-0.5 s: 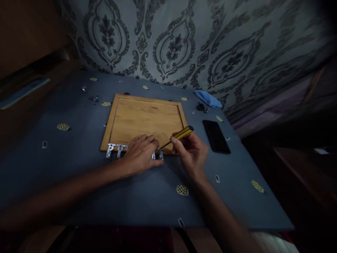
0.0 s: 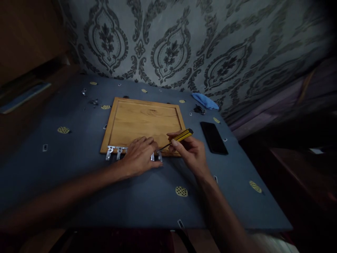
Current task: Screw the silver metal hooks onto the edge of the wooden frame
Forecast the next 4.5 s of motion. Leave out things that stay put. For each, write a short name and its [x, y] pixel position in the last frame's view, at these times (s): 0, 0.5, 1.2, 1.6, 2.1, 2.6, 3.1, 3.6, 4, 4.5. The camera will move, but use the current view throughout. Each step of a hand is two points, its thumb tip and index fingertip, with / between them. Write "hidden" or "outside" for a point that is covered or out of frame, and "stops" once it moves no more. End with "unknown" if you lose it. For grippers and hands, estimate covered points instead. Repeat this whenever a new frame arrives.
yellow and black screwdriver: [176, 140] [174, 139] [180, 139] [178, 140] [174, 138] [162, 143] [174, 143] [169, 144] [166, 144] [177, 144]
right hand: [170, 140]/[169, 138] [167, 139]/[167, 140] [176, 136]/[174, 138] [172, 138]/[171, 137] [180, 123]/[178, 123] [166, 114]/[177, 137] [197, 112]/[199, 142] [183, 118]/[187, 143] [180, 115]/[184, 141] [200, 114]/[198, 145]

